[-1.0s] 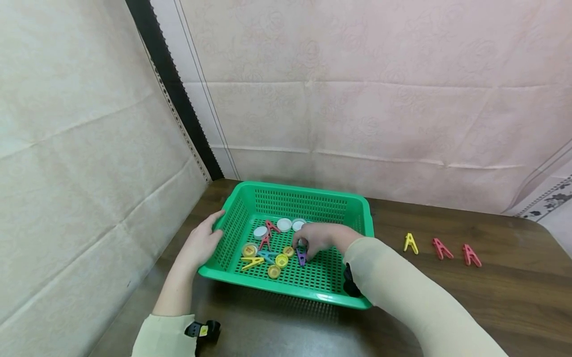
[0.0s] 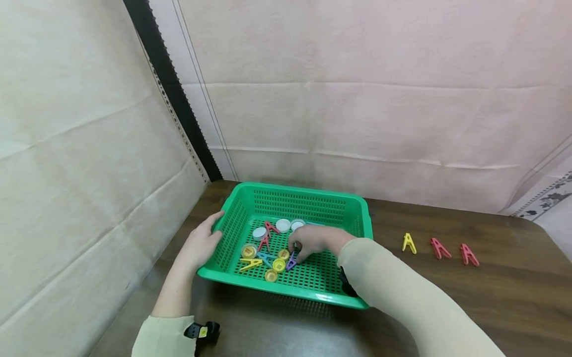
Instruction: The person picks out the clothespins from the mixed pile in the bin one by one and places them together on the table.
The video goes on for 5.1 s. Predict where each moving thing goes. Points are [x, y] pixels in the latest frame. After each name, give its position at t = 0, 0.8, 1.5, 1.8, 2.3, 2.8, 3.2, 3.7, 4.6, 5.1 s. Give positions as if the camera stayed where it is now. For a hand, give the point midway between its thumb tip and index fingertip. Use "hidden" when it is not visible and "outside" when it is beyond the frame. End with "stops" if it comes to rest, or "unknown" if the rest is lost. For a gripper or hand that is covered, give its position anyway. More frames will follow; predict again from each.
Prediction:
purple clothespin: [292, 263] [290, 260] [287, 251] [293, 245] [316, 243] [334, 238] [343, 236] [358, 237] [384, 239] [395, 252]
right hand: [292, 259] [291, 258] [290, 248] [296, 243] [319, 242] [337, 237] [347, 235] [362, 236] [389, 241] [399, 254]

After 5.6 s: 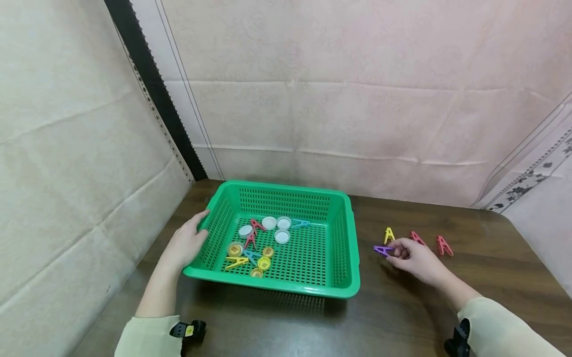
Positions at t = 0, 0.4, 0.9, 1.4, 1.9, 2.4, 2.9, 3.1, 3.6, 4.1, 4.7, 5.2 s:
purple clothespin: [383, 250] [387, 250] [395, 252] [398, 258] [400, 261] [398, 261] stops
right hand: [387, 255] [391, 256] [397, 260] [397, 266] [395, 268] [392, 270] [391, 270] [391, 270] [395, 266] [400, 247] [385, 222] [362, 207]

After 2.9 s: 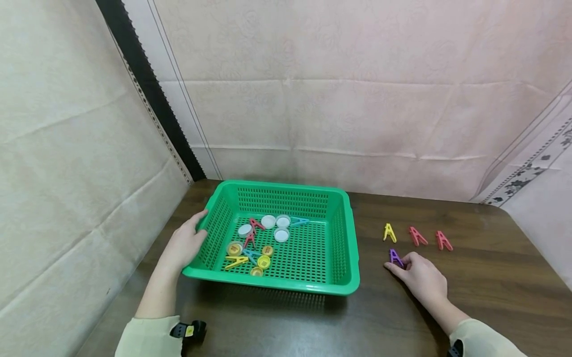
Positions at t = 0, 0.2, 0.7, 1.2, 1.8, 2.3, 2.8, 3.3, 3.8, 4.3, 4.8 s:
right hand: [391, 266] [391, 266] [395, 262] [399, 243] [384, 219] [361, 204] [351, 199] [336, 195] [315, 190] [312, 186] [303, 184]

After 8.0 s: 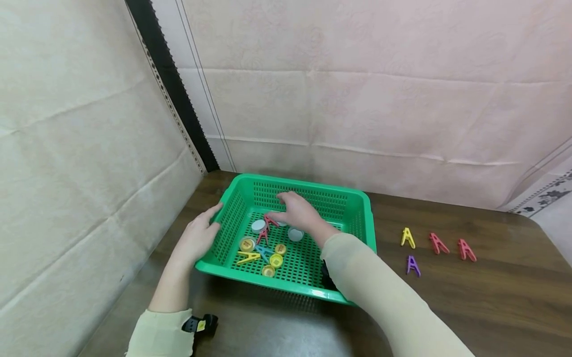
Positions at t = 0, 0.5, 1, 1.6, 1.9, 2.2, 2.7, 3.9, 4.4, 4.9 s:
red clothespin: [269, 220] [269, 220] [269, 220] [269, 220] [269, 220] [269, 221] [268, 221] [273, 218] [281, 213] [298, 202]
right hand: [270, 206] [265, 211] [264, 217] [263, 224] [264, 226] [264, 225] [263, 225] [268, 218] [276, 213] [295, 202]

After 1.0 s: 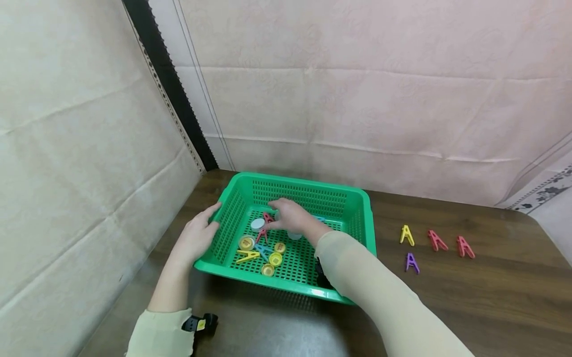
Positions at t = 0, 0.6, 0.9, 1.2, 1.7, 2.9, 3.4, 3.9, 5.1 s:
red clothespin: [269, 217] [269, 219] [268, 219] [268, 219] [268, 220] [273, 216] [280, 212] [298, 200] [369, 210]
right hand: [263, 216] [262, 223] [263, 225] [263, 224] [262, 224] [268, 216] [275, 212] [294, 201] [369, 212]

